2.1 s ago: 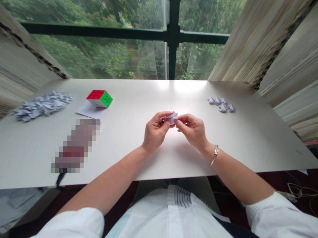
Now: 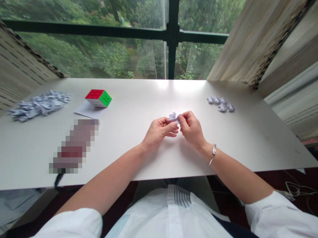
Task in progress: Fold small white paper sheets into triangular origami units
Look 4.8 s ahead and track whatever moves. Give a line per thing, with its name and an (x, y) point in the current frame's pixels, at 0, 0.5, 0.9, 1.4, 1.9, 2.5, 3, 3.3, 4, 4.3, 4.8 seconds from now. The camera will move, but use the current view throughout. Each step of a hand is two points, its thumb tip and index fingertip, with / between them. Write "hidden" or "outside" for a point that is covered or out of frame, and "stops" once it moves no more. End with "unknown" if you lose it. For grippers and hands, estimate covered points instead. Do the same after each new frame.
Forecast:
right hand: (179, 117)/(180, 120) (175, 119)/(180, 114) (175, 121)/(179, 116) (173, 122)/(176, 121) (176, 124)/(175, 124) (178, 127)/(174, 128) (176, 127)/(173, 127) (173, 121)/(175, 125) (173, 125)/(178, 127) (171, 124)/(176, 128) (171, 125)/(176, 129)

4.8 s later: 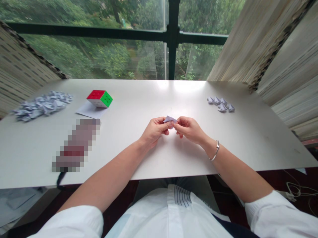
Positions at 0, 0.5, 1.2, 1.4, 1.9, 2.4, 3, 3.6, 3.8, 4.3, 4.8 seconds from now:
left hand: (175, 123)/(174, 124) (175, 123)/(172, 125) (175, 122)/(173, 121) (175, 122)/(173, 121) (174, 121)/(174, 116) (174, 123)/(174, 116) (175, 122)/(173, 125) (171, 119)/(169, 117) stops
right hand: (171, 124)/(176, 129) (170, 125)/(174, 131) (172, 124)/(178, 129) (172, 124)/(175, 129) (173, 122)/(178, 128) (176, 122)/(179, 126) (176, 122)/(177, 126) (174, 127)/(172, 123) (175, 126)/(172, 123) stops

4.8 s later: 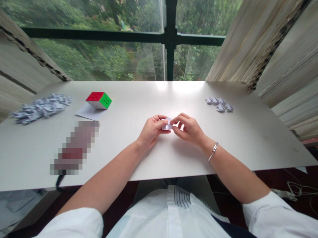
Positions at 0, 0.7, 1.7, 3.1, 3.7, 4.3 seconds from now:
right hand: (175, 128)/(171, 126) (174, 124)/(174, 125) (175, 125)/(173, 125) (173, 122)/(174, 122) (171, 123)/(175, 122) (174, 120)/(176, 123)

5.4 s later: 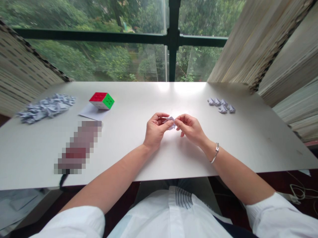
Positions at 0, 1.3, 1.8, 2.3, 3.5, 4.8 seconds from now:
left hand: (175, 122)/(169, 117) (174, 121)/(172, 119) (174, 121)/(171, 116) (176, 125)/(173, 122) (175, 120)/(173, 118) (177, 123)/(174, 126)

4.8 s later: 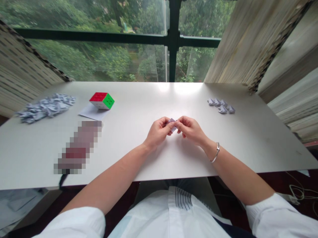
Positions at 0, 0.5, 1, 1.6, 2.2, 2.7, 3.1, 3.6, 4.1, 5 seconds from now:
right hand: (173, 123)/(177, 126) (172, 124)/(177, 128) (173, 124)/(176, 128) (175, 123)/(178, 127) (174, 125)/(177, 128) (174, 123)/(178, 129) (174, 126)/(178, 129) (173, 128)/(180, 130) (172, 131)/(175, 132) (171, 133)/(175, 132)

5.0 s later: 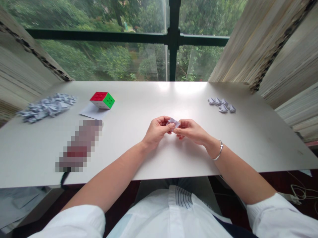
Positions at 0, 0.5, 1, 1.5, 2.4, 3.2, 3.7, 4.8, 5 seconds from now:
small folded white paper: (174, 123) (172, 122) (176, 117) (174, 121) (174, 119) (174, 117) stops
left hand: (177, 125)/(174, 123) (176, 124)/(170, 118) (172, 120)/(166, 116) (178, 125)/(175, 116) (174, 124)/(171, 122) (173, 121)/(170, 119) (175, 121)/(171, 121) (170, 117)/(169, 116) (170, 117)/(168, 120)
right hand: (171, 132)/(175, 131) (173, 124)/(176, 128) (179, 117)/(181, 121) (177, 123)/(178, 123) (174, 125)/(176, 124) (178, 120)/(178, 119) (177, 119)/(179, 120) (177, 121)/(176, 120) (176, 122)/(175, 121)

